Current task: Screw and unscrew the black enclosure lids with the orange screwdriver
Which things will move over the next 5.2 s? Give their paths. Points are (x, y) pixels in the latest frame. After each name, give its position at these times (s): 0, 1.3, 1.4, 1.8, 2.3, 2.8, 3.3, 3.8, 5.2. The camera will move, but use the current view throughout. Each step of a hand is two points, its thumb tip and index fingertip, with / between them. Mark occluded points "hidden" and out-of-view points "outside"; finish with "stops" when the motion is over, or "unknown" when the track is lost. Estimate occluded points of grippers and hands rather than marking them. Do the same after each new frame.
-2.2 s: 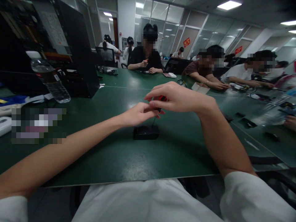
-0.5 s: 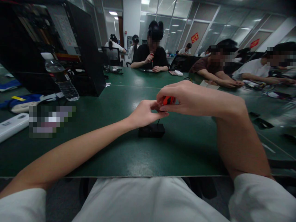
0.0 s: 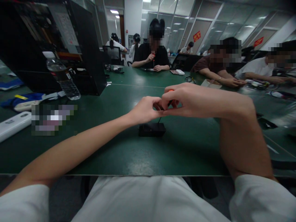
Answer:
orange and black screwdriver: (164, 107) (163, 107) (163, 106) (163, 107) (162, 109) (161, 104) (157, 104) (160, 103) (153, 100)
black enclosure with green circuit board: (152, 131) (152, 131) (152, 131) (152, 131) (152, 131) (152, 131) (152, 131) (152, 131) (153, 124)
black enclosure lid: (152, 127) (152, 127) (152, 127) (152, 127) (152, 127) (152, 127) (152, 127) (152, 127) (154, 119)
left hand: (170, 115)/(166, 112) (161, 122)/(162, 124) (160, 123)/(161, 123) (160, 123)/(161, 124) (160, 124)/(160, 123) (160, 116)/(161, 117) (159, 116)/(160, 114) (161, 114)/(162, 112) (158, 124)/(157, 117)
right hand: (165, 111)/(166, 112) (159, 110)/(161, 111) (158, 110)/(160, 112) (158, 111)/(159, 112) (159, 112)/(159, 114) (157, 106)/(158, 108) (155, 108)/(151, 107) (157, 108)/(157, 106) (148, 101)/(150, 99)

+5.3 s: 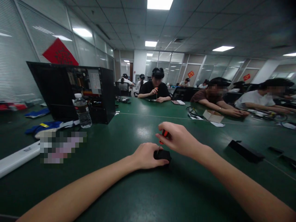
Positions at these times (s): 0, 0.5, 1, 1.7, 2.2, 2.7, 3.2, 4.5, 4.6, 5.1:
orange and black screwdriver: (163, 137) (191, 145) (190, 154) (185, 156) (192, 149) (178, 151) (175, 152) (169, 154) (168, 154) (170, 157)
black enclosure with green circuit board: (160, 158) (158, 165) (161, 165) (162, 166) (162, 164) (162, 165) (162, 163) (161, 163) (161, 163) (157, 163)
black enclosure lid: (160, 154) (158, 161) (161, 160) (162, 161) (163, 160) (162, 160) (161, 159) (161, 152) (157, 143) (147, 141)
left hand: (169, 162)/(163, 155) (167, 172)/(160, 161) (169, 168)/(159, 160) (169, 168)/(160, 158) (169, 167)/(161, 157) (168, 167)/(162, 157) (168, 168)/(164, 156) (166, 158)/(165, 150) (160, 144)/(160, 147) (143, 133)/(154, 136)
right hand: (158, 135)/(161, 134) (191, 135)/(194, 138) (191, 141)/(196, 145) (185, 141)/(189, 146) (192, 136)/(197, 140) (175, 138)/(177, 145) (171, 143)/(178, 151) (168, 156)/(166, 158) (169, 158)/(165, 155) (162, 168)/(156, 152)

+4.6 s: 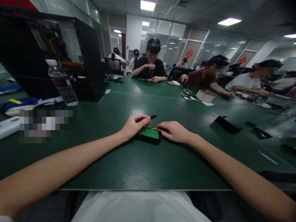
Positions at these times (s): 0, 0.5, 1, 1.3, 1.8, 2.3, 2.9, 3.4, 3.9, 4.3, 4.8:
black enclosure with green circuit board: (149, 136) (147, 137) (198, 124) (255, 140) (254, 152) stops
black enclosure lid: (148, 119) (137, 118) (150, 118) (152, 123) (160, 133) (199, 120) (259, 141) (258, 144) (256, 148) stops
left hand: (151, 120)/(151, 123) (134, 111)/(145, 114) (150, 118)/(150, 121) (154, 124)/(153, 122) (157, 138)/(162, 126) (159, 138)/(162, 128) (160, 139)/(163, 137) (159, 140)/(163, 138) (160, 139)/(163, 139) stops
right hand: (159, 133)/(155, 132) (152, 141)/(147, 129) (199, 130)/(192, 118) (249, 142)/(252, 135) (189, 135)/(183, 123) (202, 126)/(196, 118) (254, 138)/(254, 137) unknown

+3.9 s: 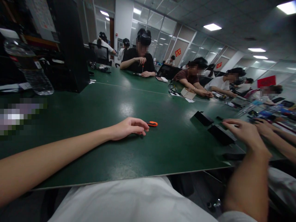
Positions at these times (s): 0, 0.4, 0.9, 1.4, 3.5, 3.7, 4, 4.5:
orange and black screwdriver: (149, 124) (149, 124) (149, 124) (149, 124) hidden (149, 106) stops
black enclosure with green circuit board: (202, 120) (202, 120) (202, 120) (194, 116) (137, 130) stops
black enclosure lid: (204, 117) (204, 117) (204, 117) (195, 112) (137, 126) stops
left hand: (146, 131)/(149, 131) (146, 131)/(148, 131) (147, 132)/(148, 132) (139, 120)/(141, 119) (143, 131)/(143, 125) (144, 131)/(143, 124) (144, 131)/(143, 124) (142, 133)/(142, 124)
right hand: (223, 124)/(223, 125) (217, 122)/(218, 127) (212, 123)/(216, 129) (193, 115)/(193, 112) unknown

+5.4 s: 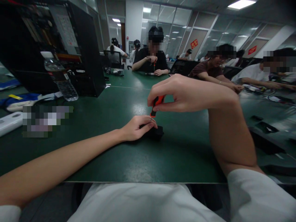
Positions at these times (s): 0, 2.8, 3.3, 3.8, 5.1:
orange and black screwdriver: (154, 111) (179, 120) (179, 119) (179, 119) (164, 126)
black enclosure lid: (154, 129) (152, 130) (152, 129) (153, 130) (149, 126)
left hand: (154, 124)/(157, 129) (158, 136)/(155, 128) (159, 140)/(153, 128) (160, 141)/(152, 127) (147, 132)/(147, 124)
right hand: (155, 108)/(150, 109) (178, 123)/(183, 126) unknown

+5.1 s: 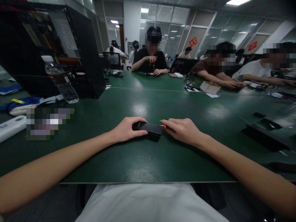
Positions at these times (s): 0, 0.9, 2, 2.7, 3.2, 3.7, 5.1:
black enclosure with green circuit board: (149, 134) (150, 134) (150, 134) (149, 134) (224, 103) (225, 118) (225, 118)
black enclosure lid: (150, 128) (143, 110) (147, 121) (145, 118) (145, 120) (148, 122) (235, 110)
left hand: (148, 134)/(148, 126) (142, 109)/(143, 117) (146, 120)/(145, 116) (144, 117)/(144, 114) (142, 118)/(145, 115) (146, 119)/(144, 118) (147, 125)/(151, 121)
right hand: (165, 129)/(161, 124) (165, 127)/(161, 123) (164, 130)/(158, 124) (148, 141)/(146, 128) (218, 103)/(224, 100) (210, 101)/(211, 100) (234, 109)/(237, 109)

